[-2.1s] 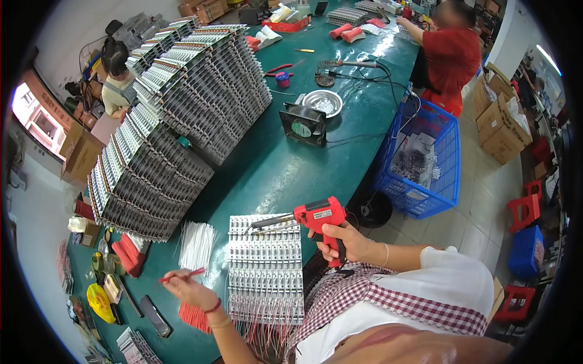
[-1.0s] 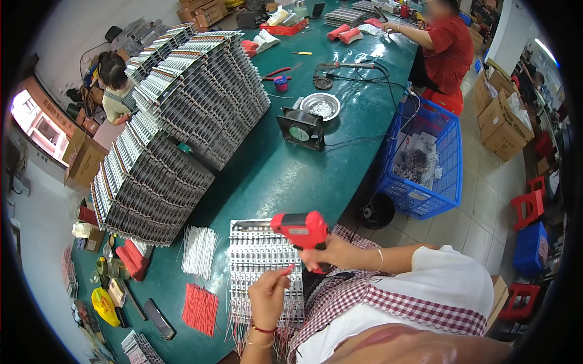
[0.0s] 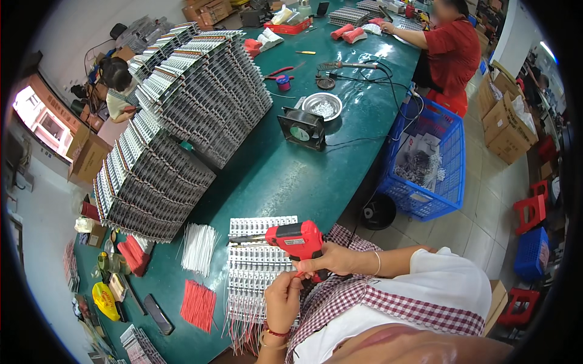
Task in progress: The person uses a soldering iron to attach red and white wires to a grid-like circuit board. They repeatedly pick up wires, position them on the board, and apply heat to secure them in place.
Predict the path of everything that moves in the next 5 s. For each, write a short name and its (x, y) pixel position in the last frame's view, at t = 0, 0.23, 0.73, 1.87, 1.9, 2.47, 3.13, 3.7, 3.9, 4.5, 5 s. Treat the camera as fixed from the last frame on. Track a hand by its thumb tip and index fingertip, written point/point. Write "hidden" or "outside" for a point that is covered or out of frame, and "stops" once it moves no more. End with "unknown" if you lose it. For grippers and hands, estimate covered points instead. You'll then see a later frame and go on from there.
red soldering gun: (295, 238) (296, 242) (299, 246) (297, 249) (297, 249) (297, 249) (297, 254) (298, 256) (300, 255) (297, 258) (300, 238)
right hand: (300, 266)/(294, 266) (297, 270)/(293, 262) (298, 268)/(294, 251) (298, 271)/(294, 258) (298, 271)/(295, 258) (298, 271)/(294, 258) (299, 273)/(291, 255) (300, 272)/(290, 253) (303, 270)/(292, 251) (302, 272)/(289, 252) (301, 271)/(298, 263)

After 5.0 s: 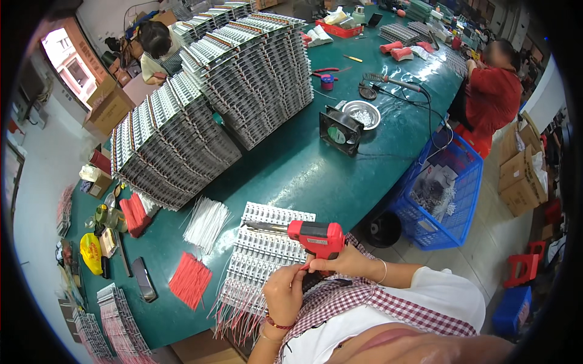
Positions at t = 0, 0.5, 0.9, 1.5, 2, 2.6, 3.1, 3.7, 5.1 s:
red soldering gun: (317, 237) (319, 234) (319, 234) (460, 106) (339, 222) (317, 242) (312, 247) (317, 235) (308, 243)
left hand: (302, 271)/(301, 268) (309, 270)/(307, 267) (308, 270)/(307, 267) (309, 277)/(312, 272) (312, 271)/(313, 265) (308, 268)/(309, 263) stops
right hand: (310, 269)/(309, 260) (315, 263)/(310, 254) (315, 262)/(310, 251) (446, 112)/(438, 104) (329, 254)/(327, 237) (311, 270)/(313, 255) (310, 267)/(307, 243) (312, 264)/(310, 257) (309, 265)/(305, 240)

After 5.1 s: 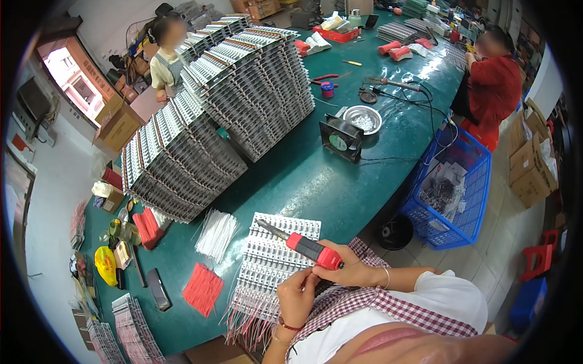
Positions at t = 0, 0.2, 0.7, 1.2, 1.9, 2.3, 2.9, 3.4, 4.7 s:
red soldering gun: (313, 250) (316, 250) (314, 252) (312, 252) (310, 256) (313, 258) (319, 254) (318, 251) (346, 223)
small bunch of red wires: hidden hidden hidden hidden hidden (308, 273) (310, 272) hidden (289, 289)
left hand: (313, 273)/(313, 270) (315, 273)/(315, 270) (312, 272)/(312, 267) (307, 272)/(308, 270) (307, 273)/(309, 272) (310, 276)/(312, 273) (310, 275)/(313, 272) (311, 275)/(311, 271) (303, 282)/(304, 279)
right hand: (315, 271)/(310, 247) (316, 270)/(311, 248) (314, 270)/(308, 248) (310, 271)/(306, 248) (313, 273)/(304, 251) (317, 275)/(307, 252) (316, 274)/(313, 252) (315, 273)/(311, 252) (335, 246)/(327, 232)

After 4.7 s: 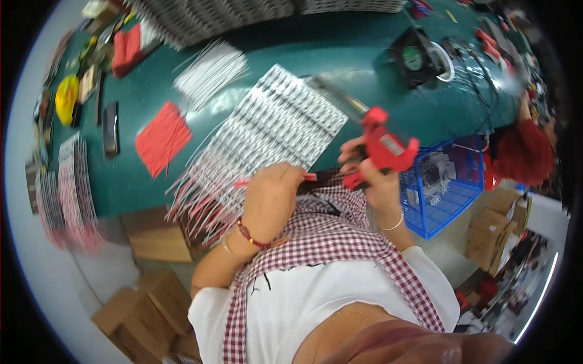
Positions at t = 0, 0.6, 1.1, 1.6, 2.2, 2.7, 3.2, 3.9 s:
red soldering gun: (386, 144) (367, 122) (384, 133) (342, 132) (328, 143) (332, 148) (331, 150) (341, 151)
small bunch of red wires: (276, 180) (249, 184) (226, 151) (234, 133) (237, 131) (240, 131) (241, 132) (248, 136)
white grid circuit board with wires: (269, 138) (268, 144) (269, 151) stops
left hand: (297, 179)/(300, 176) (283, 192)/(283, 187) (227, 154)/(230, 151) (229, 143)/(230, 129) (230, 140)/(234, 126) (233, 142)/(237, 126) (233, 141)/(238, 127) (241, 147)/(244, 132)
right hand: (362, 161)/(357, 138) (353, 140)/(343, 122) (366, 151)/(354, 128) (324, 154)/(321, 141) (310, 168)/(315, 165) (313, 175)/(316, 163) (314, 175)/(318, 164) (323, 175)/(323, 170)

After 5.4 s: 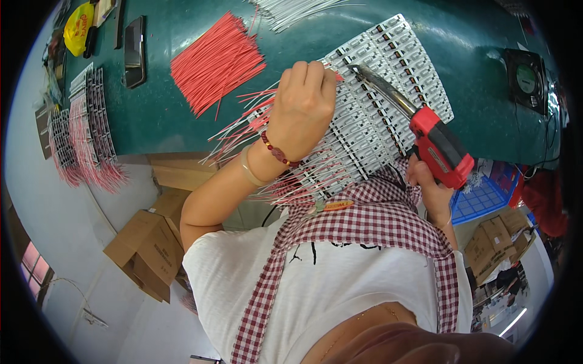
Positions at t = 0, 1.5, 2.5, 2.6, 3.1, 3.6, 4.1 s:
red soldering gun: (440, 147) (543, 157) (538, 185) (534, 177) (517, 154) (413, 129) (396, 142)
small bunch of red wires: (335, 78) (304, 73) (304, 86) (319, 96) (342, 111) (373, 133) (366, 140)
left hand: (322, 91)/(329, 72) (295, 81)/(302, 73) (291, 90)/(301, 86) (310, 98)/(320, 94) (336, 112)/(346, 110) (367, 136)/(376, 132) (369, 143)/(369, 141)
right hand: (412, 163)/(412, 151) (539, 152)/(534, 143) (533, 187)/(530, 163) (528, 182)/(524, 154) (504, 167)/(496, 131) (381, 167)/(396, 131) (382, 163)/(404, 129)

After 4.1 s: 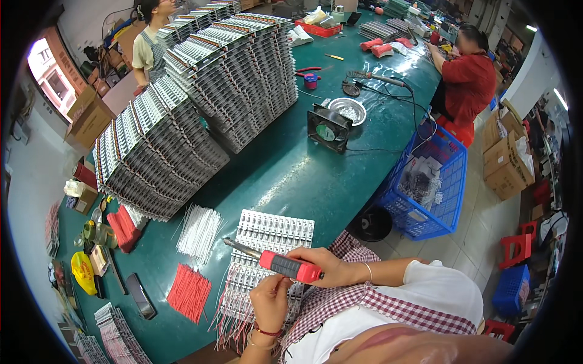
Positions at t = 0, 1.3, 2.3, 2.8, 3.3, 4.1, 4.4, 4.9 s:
red soldering gun: (290, 267) (339, 237) (340, 249) (334, 242) (336, 249) (341, 245) (334, 245) (325, 247)
small bunch of red wires: (283, 279) (261, 269) (260, 267) (259, 267) (259, 266) (259, 267) (251, 267) (253, 265)
left hand: (286, 279)/(286, 278) (259, 282)/(257, 267) (259, 278)/(256, 267) (260, 277)/(256, 268) (260, 278)/(255, 272) (258, 280)/(255, 267) (251, 278)/(248, 265) (253, 276)/(250, 265)
right hand: (297, 281)/(284, 258) (336, 256)/(330, 248) (335, 273)/(331, 266) (329, 263)/(324, 253) (332, 270)/(331, 266) (336, 266)/(330, 254) (328, 265)/(323, 256) (322, 265)/(325, 265)

